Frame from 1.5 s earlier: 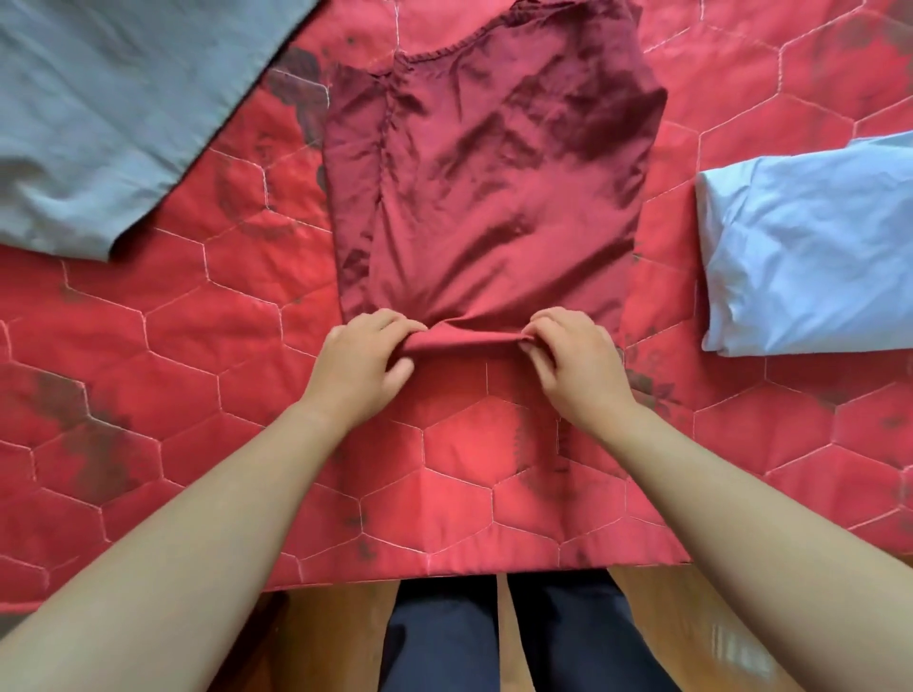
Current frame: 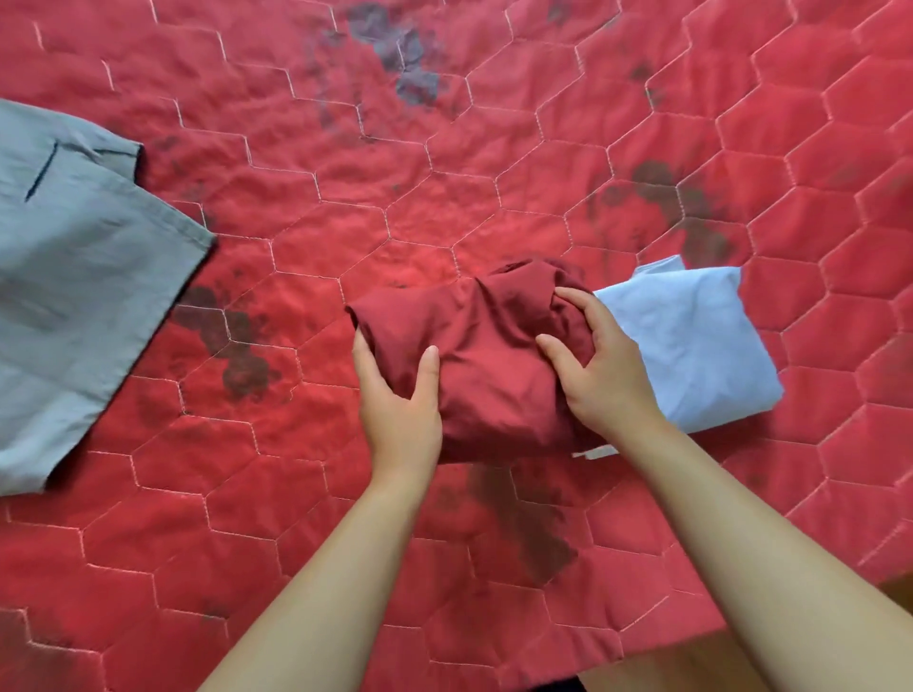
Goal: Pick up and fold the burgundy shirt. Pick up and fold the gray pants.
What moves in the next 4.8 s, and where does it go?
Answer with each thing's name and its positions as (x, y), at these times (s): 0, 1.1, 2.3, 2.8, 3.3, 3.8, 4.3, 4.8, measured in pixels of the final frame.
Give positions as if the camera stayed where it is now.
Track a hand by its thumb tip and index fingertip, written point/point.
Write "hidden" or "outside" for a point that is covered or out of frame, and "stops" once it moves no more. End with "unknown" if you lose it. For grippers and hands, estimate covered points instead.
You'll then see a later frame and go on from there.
burgundy shirt: (485, 364) (669, 359) hidden hidden hidden hidden hidden hidden
gray pants: (78, 285) (78, 285) outside outside outside (41, 392) (22, 483) (76, 503)
left hand: (433, 349)/(361, 324) (606, 360)/(582, 308) outside (14, 504)/(14, 472) outside outside outside (3, 429)/(26, 420)
right hand: (539, 335)/(550, 291) (633, 345)/(651, 300) outside (23, 401)/(36, 381) (45, 451)/(35, 401) (10, 365)/(29, 302) (10, 412)/(32, 368) (69, 410)/(93, 377)

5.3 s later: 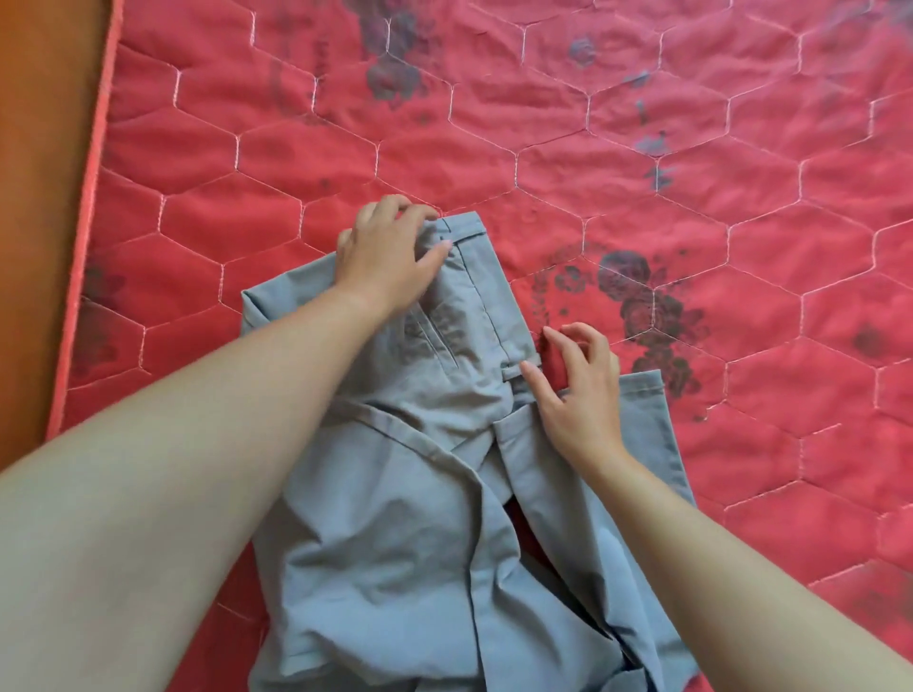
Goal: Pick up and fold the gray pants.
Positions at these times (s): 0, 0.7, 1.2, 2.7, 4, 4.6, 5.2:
gray pants: (442, 478) outside hidden hidden hidden hidden hidden
right hand: (524, 360)/(543, 330) (604, 363)/(606, 265) unknown

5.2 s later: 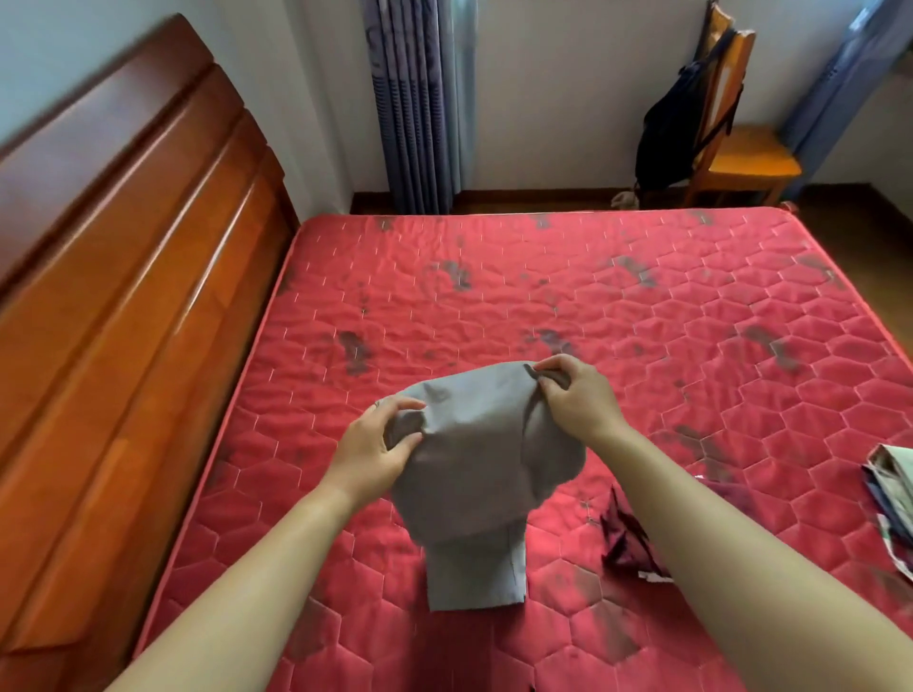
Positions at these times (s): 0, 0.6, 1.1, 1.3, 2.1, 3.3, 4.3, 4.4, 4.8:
gray pants: (478, 471) (475, 479) (488, 508) (489, 500) (481, 506) (487, 473) (515, 542) (506, 524) (482, 499)
left hand: (417, 440)/(427, 410) (426, 414)/(427, 397) (430, 458)/(441, 435) (434, 427)/(433, 415) (410, 476)/(399, 406) (396, 383)/(403, 358) (421, 427)/(415, 427) (426, 414)/(421, 414) (450, 455)/(442, 443)
right hand: (542, 378)/(530, 370) (555, 432)/(545, 404) (566, 453)/(564, 422) (577, 414)/(577, 396) (549, 422)/(541, 409) (573, 387)/(571, 351) (588, 410)/(582, 397) (561, 399)/(558, 389) (507, 454)/(516, 434)

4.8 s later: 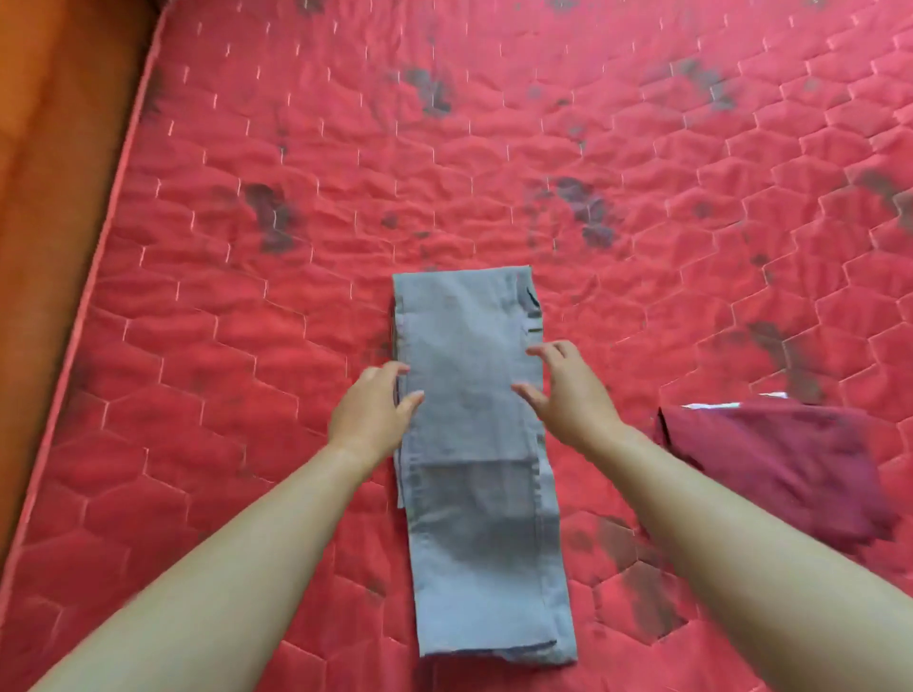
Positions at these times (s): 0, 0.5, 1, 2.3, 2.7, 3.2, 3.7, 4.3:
gray pants: (475, 457) (470, 437) (474, 439) (473, 368) (459, 513) (458, 514) (467, 498) (467, 501)
left hand: (419, 389)/(406, 366) (434, 409)/(390, 372) (431, 406)/(429, 372) (398, 429)/(369, 386) (425, 553)/(417, 504) (410, 466)/(380, 437) (431, 481)/(389, 448) (442, 483)/(405, 444)
right hand: (515, 385)/(530, 350) (500, 412)/(533, 369) (520, 400)/(513, 375) (558, 430)/(569, 377) (506, 553)/(520, 520) (509, 468)/(531, 432) (504, 486)/(540, 451) (492, 494)/(532, 457)

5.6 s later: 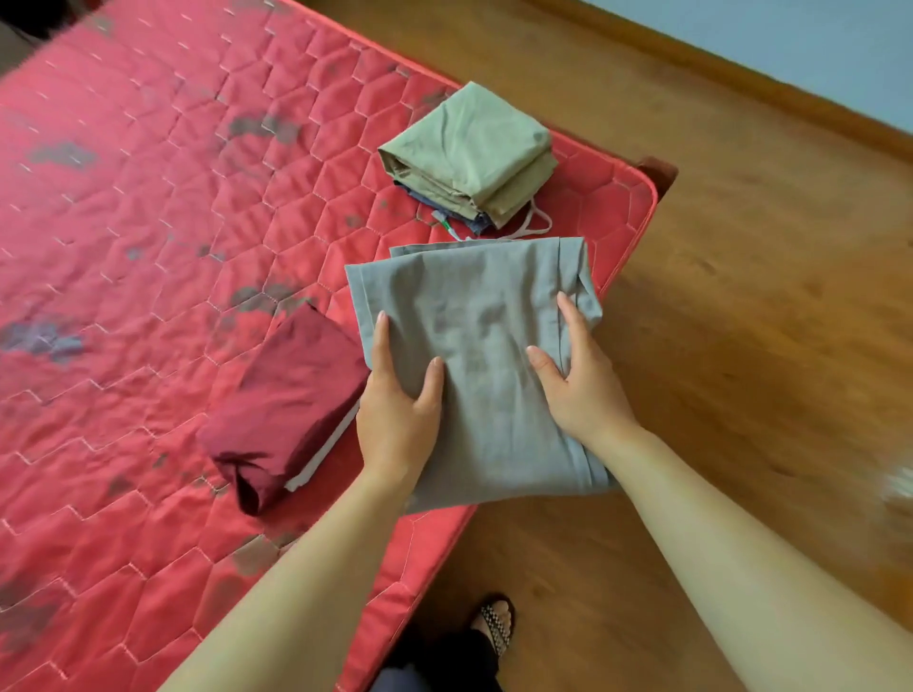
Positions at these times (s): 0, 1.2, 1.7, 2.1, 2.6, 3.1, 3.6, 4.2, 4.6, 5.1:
gray pants: (482, 371) (479, 54) (472, 96) (472, 92) (471, 96) (470, 101) (476, 110) (427, 280) outside outside
stack of folded khaki and navy clothes: (468, 154) (468, 154) (468, 154) (468, 154) (400, 110) (402, 109) (409, 107) (330, 346) outside outside
left hand: (439, 360)/(383, 311) (470, 116)/(430, 94) (472, 141)/(451, 139) (454, 151)/(425, 139) (452, 156)/(422, 140) (447, 160)/(414, 148) (445, 160)/(417, 157) (403, 349)/(360, 357) outside outside
right hand: (529, 343)/(558, 287) (488, 84)/(481, 65) (477, 136)/(464, 123) (479, 133)/(470, 105) (475, 136)/(464, 105) (475, 136)/(464, 107) (482, 138)/(468, 115) (429, 284)/(393, 254) (330, 590)/(263, 584) outside

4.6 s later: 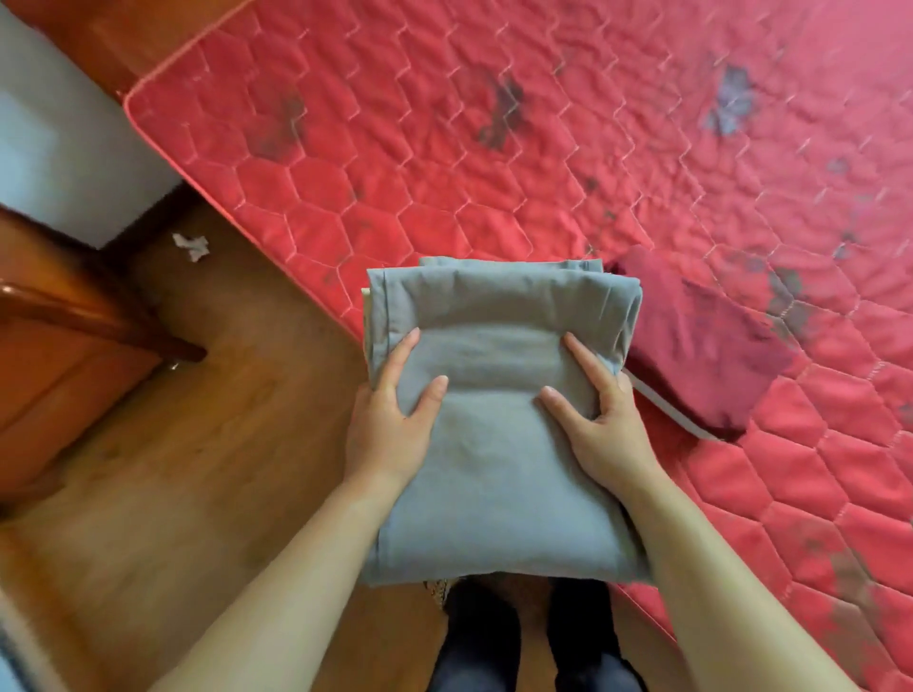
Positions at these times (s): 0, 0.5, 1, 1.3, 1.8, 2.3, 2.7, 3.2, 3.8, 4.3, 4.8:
burgundy shirt: (699, 342) (699, 342) (699, 342) (699, 342) (699, 342) (699, 342) (699, 342) (699, 342) (670, 336) (600, 269) (316, 31)
gray pants: (499, 421) (285, 177) outside outside (154, 31) outside outside stops
folded light blue shirt: (671, 410) (671, 410) (671, 410) (671, 410) (671, 410) (671, 410) (671, 410) (671, 410) (594, 323) (560, 290) (346, 118)
stack of folded khaki and navy clothes: (367, 307) (214, 148) outside outside (106, 76) (229, 101) stops
left hand: (445, 378)/(419, 328) (280, 182)/(256, 143) outside outside (155, 66)/(131, 58) (174, 29)/(159, 17) (337, 31)/(339, 19) (652, 227)/(657, 204) (666, 294)/(651, 256) (597, 229)/(594, 197) outside
right hand: (540, 393)/(566, 338) (368, 199)/(378, 147) outside outside (203, 46)/(195, 18) (206, 8)/outside (370, 38)/(396, 25) (690, 262)/(726, 262) (717, 334)/(767, 338) (642, 265)/(688, 256) (352, 14)/outside

